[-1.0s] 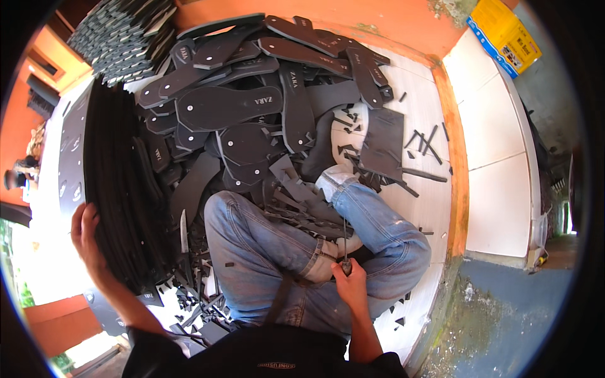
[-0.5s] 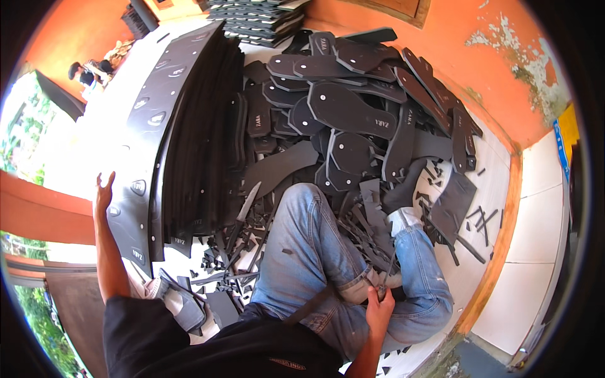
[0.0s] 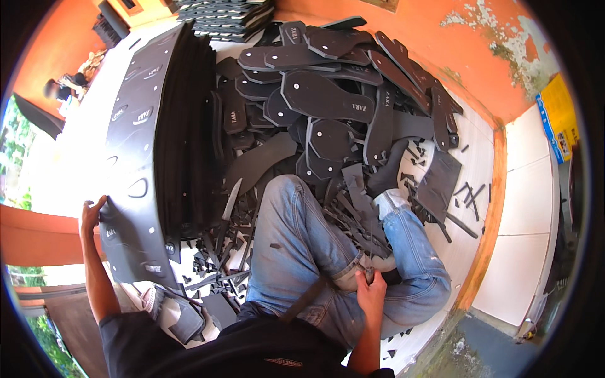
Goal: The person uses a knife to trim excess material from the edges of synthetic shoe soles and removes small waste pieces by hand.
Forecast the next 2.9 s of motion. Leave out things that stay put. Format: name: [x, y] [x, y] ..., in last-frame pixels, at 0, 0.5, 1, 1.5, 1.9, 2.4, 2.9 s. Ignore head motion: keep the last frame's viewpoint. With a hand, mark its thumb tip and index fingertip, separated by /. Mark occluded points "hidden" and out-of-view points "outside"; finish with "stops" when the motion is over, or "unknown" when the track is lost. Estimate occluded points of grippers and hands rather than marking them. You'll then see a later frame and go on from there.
large black sheet of ZARA soles: [132, 146] [204, 155] [204, 150] [288, 171] [347, 178] [362, 212] [384, 212]
knife with dark handle: [371, 259] [339, 226] [311, 204] [439, 226] [524, 253] [417, 262] [456, 279]
left hand: [102, 198]/[94, 204] [171, 208]/[157, 190] [214, 230]/[213, 219] [182, 161]/[196, 153] [330, 222]/[332, 215] [253, 238]/[262, 227] [261, 247]/[267, 239]
right hand: [359, 272]/[366, 275] [310, 246]/[309, 234] [282, 219]/[288, 217] [410, 254]/[415, 253] [506, 253]/[503, 252] [396, 267]/[388, 269] [418, 252]/[424, 267]

